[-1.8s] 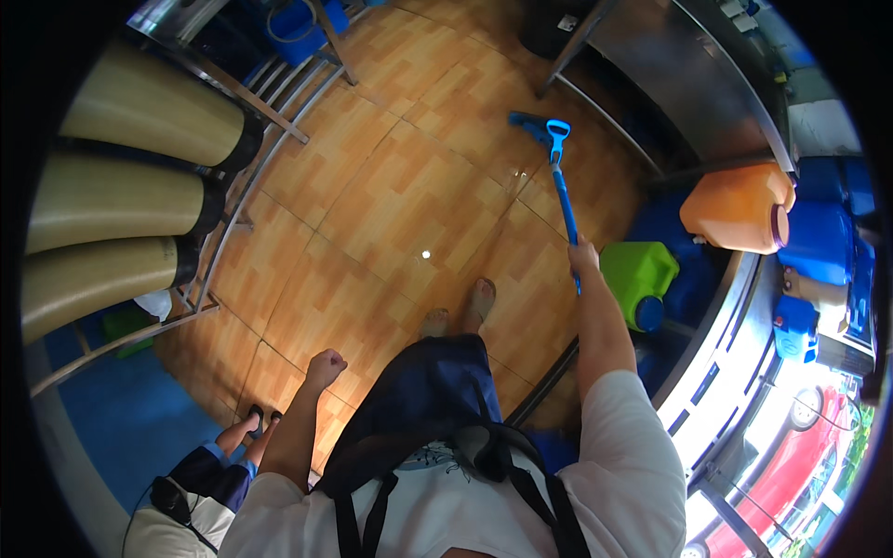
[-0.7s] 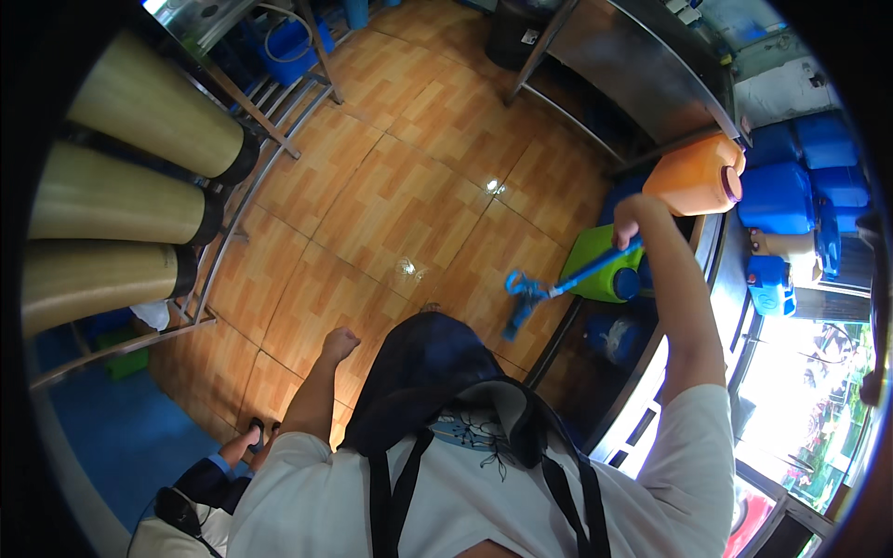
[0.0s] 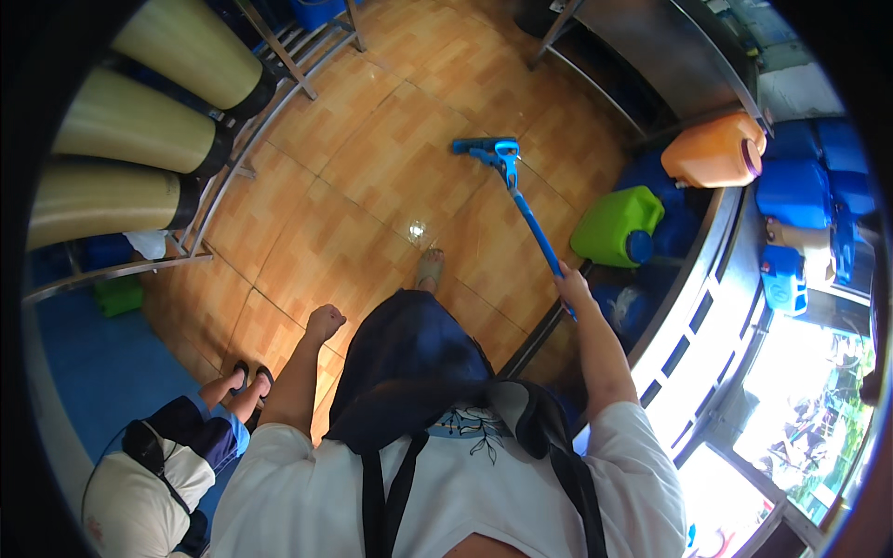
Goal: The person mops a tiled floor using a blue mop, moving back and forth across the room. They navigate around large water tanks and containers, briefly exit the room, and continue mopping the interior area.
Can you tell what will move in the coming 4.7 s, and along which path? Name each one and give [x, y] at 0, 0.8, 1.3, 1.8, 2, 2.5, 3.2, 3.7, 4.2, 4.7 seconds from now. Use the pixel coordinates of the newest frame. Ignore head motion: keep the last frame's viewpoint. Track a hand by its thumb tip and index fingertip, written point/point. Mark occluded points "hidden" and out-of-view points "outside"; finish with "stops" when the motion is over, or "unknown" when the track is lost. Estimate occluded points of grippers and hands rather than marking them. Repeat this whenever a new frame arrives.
blue sponge mop: [520, 202] [508, 389] [356, 281] [413, 317] [486, 386] [517, 436] [300, 464] [314, 498] outside outside
left hand: [345, 319]/[338, 318] [324, 367]/[319, 365] [297, 365]/[293, 363] [302, 390]/[298, 388] [317, 403]/[312, 400] [322, 419]/[317, 416] [328, 406]/[321, 388] [286, 405]/[280, 409] [386, 503]/[377, 503] outside
right hand: [560, 279]/[558, 266] [564, 374]/[563, 366] [446, 311]/[441, 304] [496, 382]/[494, 365] [569, 445]/[566, 428] [551, 430]/[555, 421] [402, 544]/[406, 540] outside outside outside

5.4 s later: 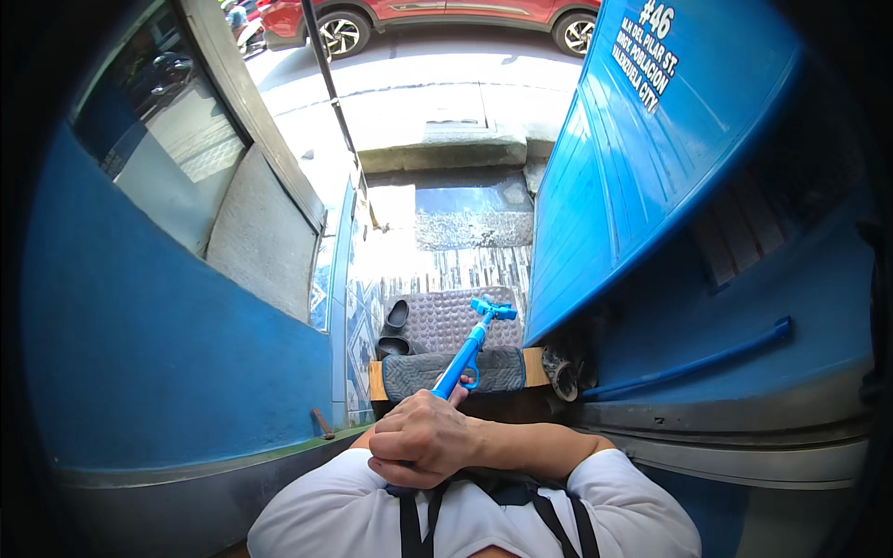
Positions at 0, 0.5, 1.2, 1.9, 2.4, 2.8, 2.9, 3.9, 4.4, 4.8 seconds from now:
blue sponge mop: [469, 349] [504, 313] [512, 300] [514, 295] [498, 344] [450, 417] [431, 443] [406, 531] outside outside
left hand: [460, 354]/[458, 356] [493, 348]/[486, 348] [472, 338]/[480, 347] [452, 330]/[477, 335] [449, 339]/[479, 338] [464, 429]/[470, 432] [459, 448]/[464, 450] outside outside outside
right hand: [378, 465]/[403, 454] [468, 431]/[482, 414] [519, 365]/[530, 353] [558, 327]/[578, 314] [481, 368]/[503, 358] outside outside [458, 471]/[460, 465] outside [349, 541]/[348, 537]

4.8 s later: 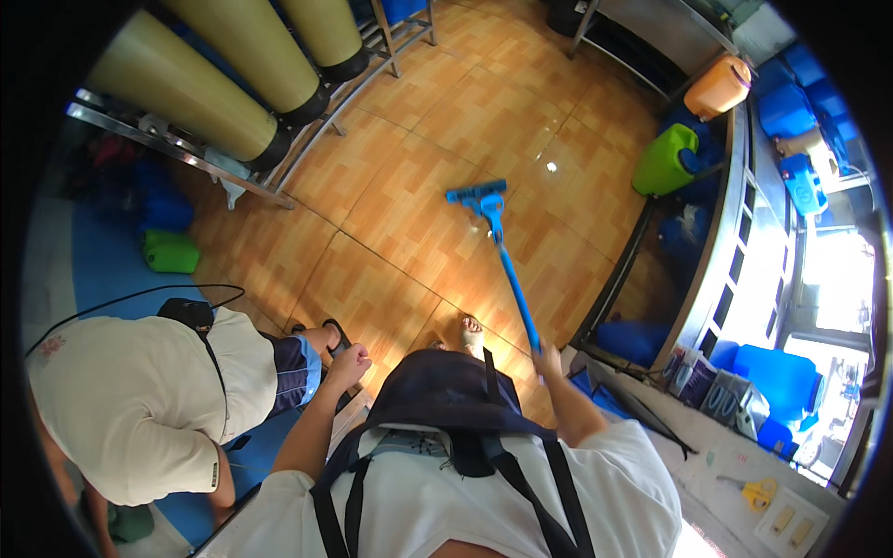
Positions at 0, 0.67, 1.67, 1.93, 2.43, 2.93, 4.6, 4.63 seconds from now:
blue sponge mop: [507, 261] [534, 338] [559, 230] [568, 194] [610, 70] [627, 137] [593, 169] [592, 157]
left hand: [370, 363]/[364, 357] [414, 284]/[408, 278] [383, 222]/[375, 223] [416, 158]/[410, 158] [472, 119]/[463, 118] [500, 114]/[490, 114] [404, 144]/[397, 146] [402, 141]/[395, 143]
right hand: [535, 347]/[536, 343] [530, 439]/[536, 443] [569, 306]/[573, 315] [577, 272]/[583, 281] [605, 98]/[607, 100] [619, 184]/[619, 193] [600, 229]/[602, 239] [600, 216]/[603, 226]

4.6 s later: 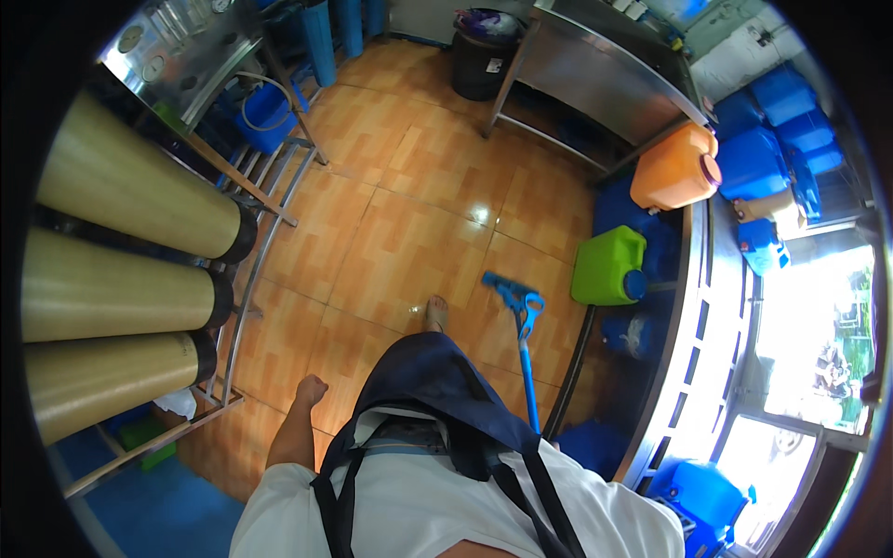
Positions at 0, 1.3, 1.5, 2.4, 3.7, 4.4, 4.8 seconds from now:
blue sponge mop: [525, 357] [491, 223] [469, 154] [406, 40] [397, 93] [398, 68] [399, 64]
left hand: [326, 388]/[320, 387] [338, 278]/[331, 279] [327, 244]/[322, 247] [337, 218]/[331, 224] [355, 186]/[351, 193] [353, 209]/[349, 216] [350, 214]/[345, 223]
right hand: [535, 440]/[538, 447] [534, 313]/[539, 314] [500, 225]/[504, 231] [421, 64]/[425, 69] [462, 127]/[465, 125] [438, 105]/[442, 107] [429, 92]/[436, 98]

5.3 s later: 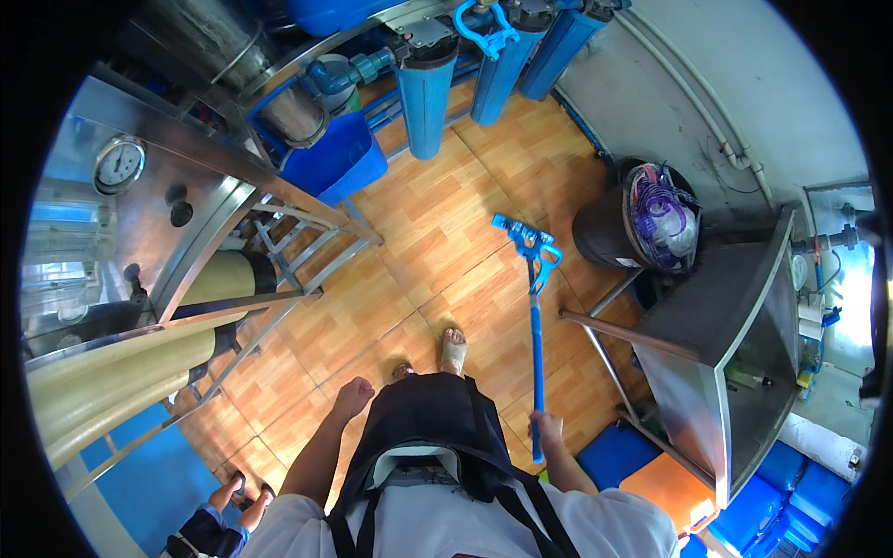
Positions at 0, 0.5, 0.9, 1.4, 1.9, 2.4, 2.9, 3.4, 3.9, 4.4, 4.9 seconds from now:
blue sponge mop: [534, 310] [574, 201] [521, 355] [555, 341] [492, 424] [469, 351] [471, 390] outside outside [559, 504] [538, 475]
left hand: [373, 392]/[366, 389] [349, 407]/[343, 403] [355, 381]/[350, 377] [312, 408]/[308, 405] [322, 398]/[319, 395] [306, 400]/[303, 396] [318, 399]/[315, 395] [344, 450]/[340, 446] [344, 447]/[340, 444] [372, 411]/[366, 406] [372, 437]/[367, 431]
right hand: [534, 417]/[533, 421] [565, 247]/[564, 244] [504, 451]/[506, 452] [527, 399]/[527, 402] [475, 505]/[476, 510] [477, 445]/[480, 455] [489, 467]/[490, 457] outside outside [571, 555]/[573, 546] [519, 526]/[520, 519]

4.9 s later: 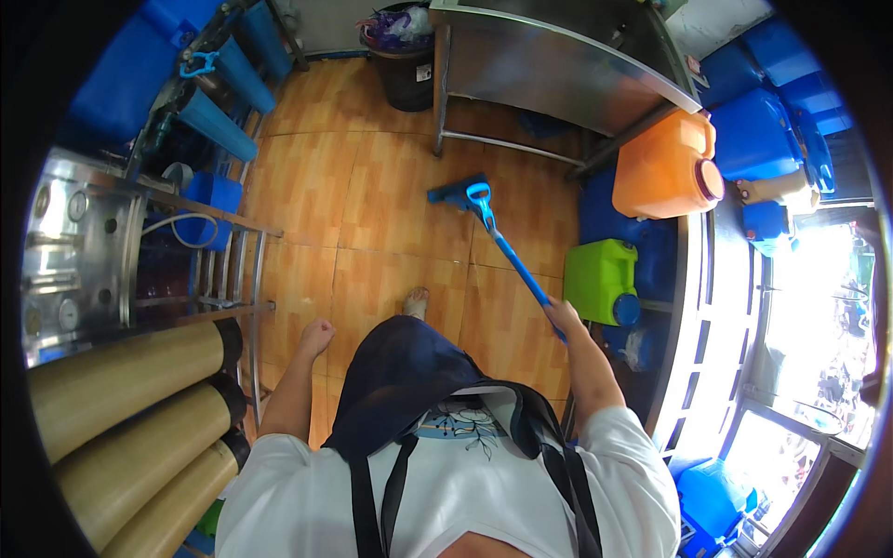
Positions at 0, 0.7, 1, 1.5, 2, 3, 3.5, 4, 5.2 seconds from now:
blue sponge mop: [502, 244] [616, 421] [608, 334] [508, 225] [479, 180] [550, 220] [551, 345] [561, 358] [505, 272]
left hand: [333, 330]/[328, 331] [374, 393]/[369, 392] [370, 367]/[366, 368] [422, 342]/[411, 345] [427, 350]/[414, 340] [381, 316]/[371, 322] [398, 352]/[388, 351] [401, 381]/[392, 380] [369, 365]/[360, 365]
right hand: [547, 309]/[544, 305] [653, 423]/[658, 410] [680, 319]/[674, 309] [524, 324]/[527, 327] [484, 253]/[486, 259] [562, 285]/[564, 294] [570, 433]/[573, 441] [591, 447]/[589, 449] [552, 343]/[551, 330]

